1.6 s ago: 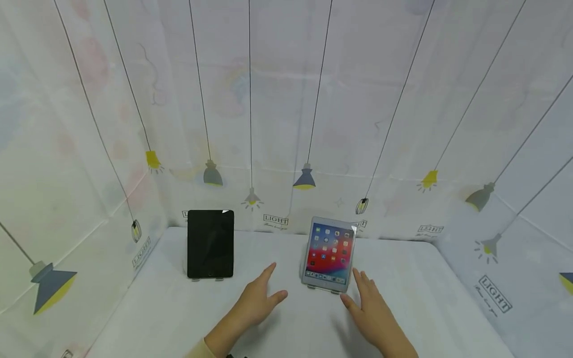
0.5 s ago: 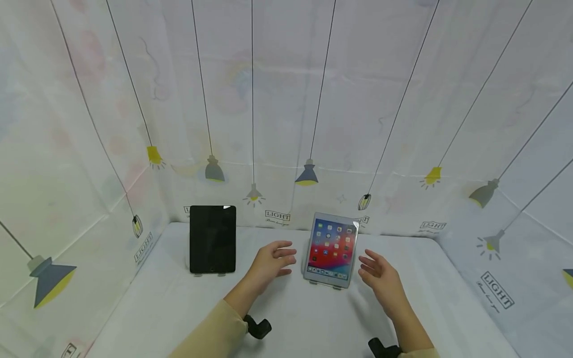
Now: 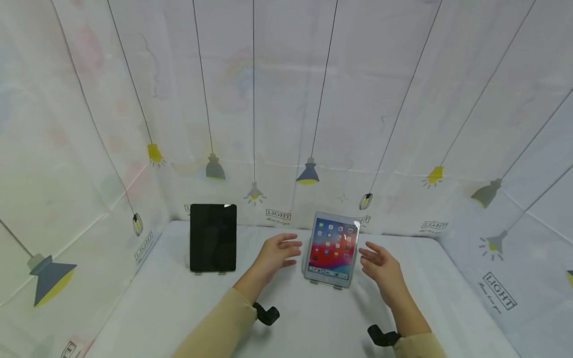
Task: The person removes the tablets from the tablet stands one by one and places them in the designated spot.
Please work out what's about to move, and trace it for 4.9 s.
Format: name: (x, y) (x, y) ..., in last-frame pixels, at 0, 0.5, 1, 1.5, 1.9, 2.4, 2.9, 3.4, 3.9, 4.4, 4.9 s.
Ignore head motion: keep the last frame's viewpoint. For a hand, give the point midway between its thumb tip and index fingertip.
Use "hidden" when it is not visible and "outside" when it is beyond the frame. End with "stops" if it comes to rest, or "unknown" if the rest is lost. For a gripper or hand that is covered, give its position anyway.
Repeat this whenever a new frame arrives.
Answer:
white tablet with colorful screen: (333, 248) (333, 248) (333, 248) (333, 248) (333, 248) (334, 249) (334, 250) (334, 251) (334, 258) (333, 267) (331, 277)
left hand: (305, 240) (309, 231) (314, 223) (317, 219) (320, 218) (321, 220) (322, 221) (323, 220) (321, 224) (320, 231) (318, 239)
right hand: (368, 247) (370, 239) (369, 233) (368, 230) (365, 229) (364, 229) (365, 230) (366, 229) (365, 233) (364, 240) (361, 248)

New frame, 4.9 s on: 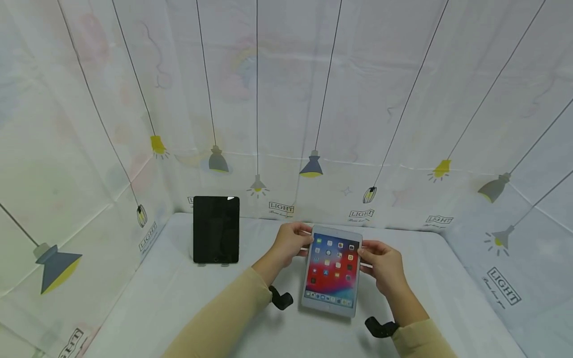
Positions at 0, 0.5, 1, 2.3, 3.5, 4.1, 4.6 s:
white tablet with colorful screen: (333, 271) (331, 281) (329, 290) (326, 311) (324, 321) stops
left hand: (320, 233) (318, 243) (316, 252) (312, 273) (309, 284) stops
right hand: (364, 242) (362, 250) (360, 260) (354, 279) (354, 290) (356, 292) (357, 294)

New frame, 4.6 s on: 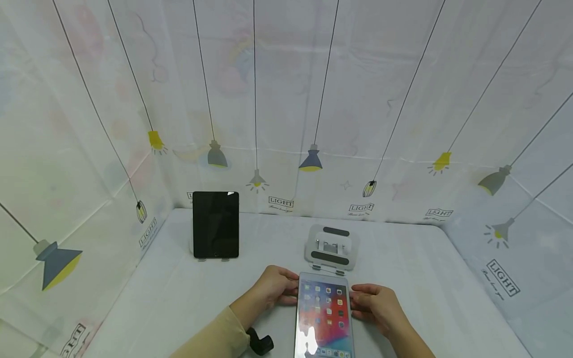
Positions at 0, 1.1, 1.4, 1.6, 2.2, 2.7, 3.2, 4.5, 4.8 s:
white tablet with colorful screen: (324, 317) (312, 319) stops
left hand: (307, 280) (303, 279) (303, 279) (303, 280) (302, 280) (298, 275) (287, 268) (250, 248) (242, 245)
right hand: (357, 287) (358, 290) (359, 289) (360, 290) (360, 288) (356, 282) (344, 272) (303, 248) (297, 245)

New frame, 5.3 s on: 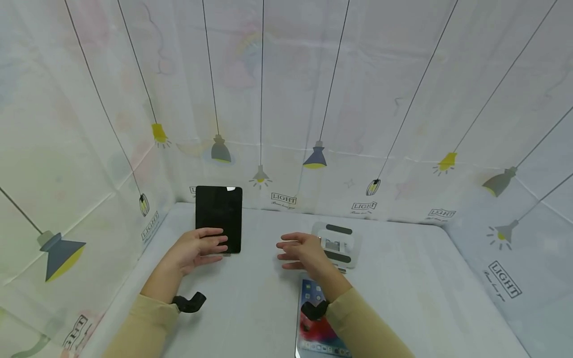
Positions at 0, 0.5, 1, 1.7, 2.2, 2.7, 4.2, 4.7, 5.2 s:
left hand: (229, 234) (211, 228) (200, 220) (194, 208) (195, 203) (198, 200) (204, 203) stops
right hand: (289, 240) (281, 237) (272, 230) (263, 220) (258, 212) (253, 207) (248, 208) stops

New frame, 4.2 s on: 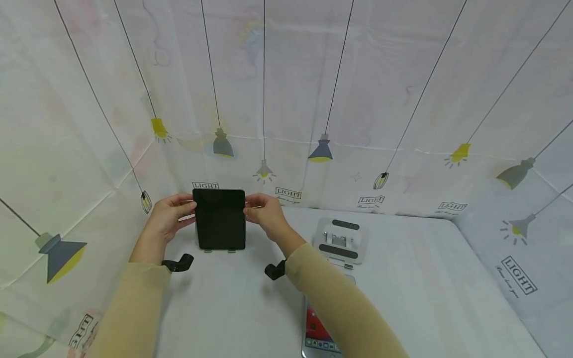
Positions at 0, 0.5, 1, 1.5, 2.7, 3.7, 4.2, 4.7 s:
black tablet: (220, 219) (220, 220) (221, 222) (226, 229) (236, 251) (239, 271) (240, 279) (241, 284)
left hand: (207, 200) (207, 201) (206, 200) (211, 204) (224, 222) (231, 240) (232, 246) (232, 251)
right hand: (252, 204) (251, 204) (252, 203) (257, 207) (268, 226) (273, 244) (274, 251) (274, 257)

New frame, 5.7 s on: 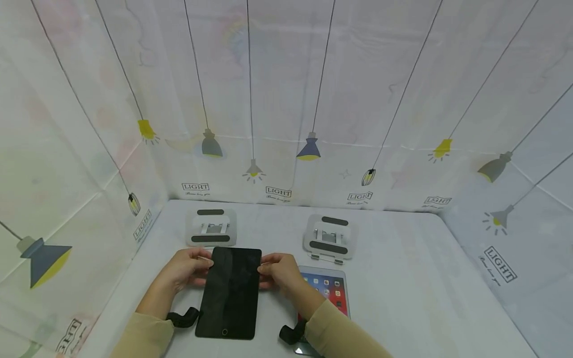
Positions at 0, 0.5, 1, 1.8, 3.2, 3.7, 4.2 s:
left hand: (224, 259) (224, 262) (223, 263) (219, 265) (214, 262) (214, 259) (226, 247)
right hand: (265, 264) (265, 266) (266, 268) (268, 269) (271, 270) (271, 269) (281, 258)

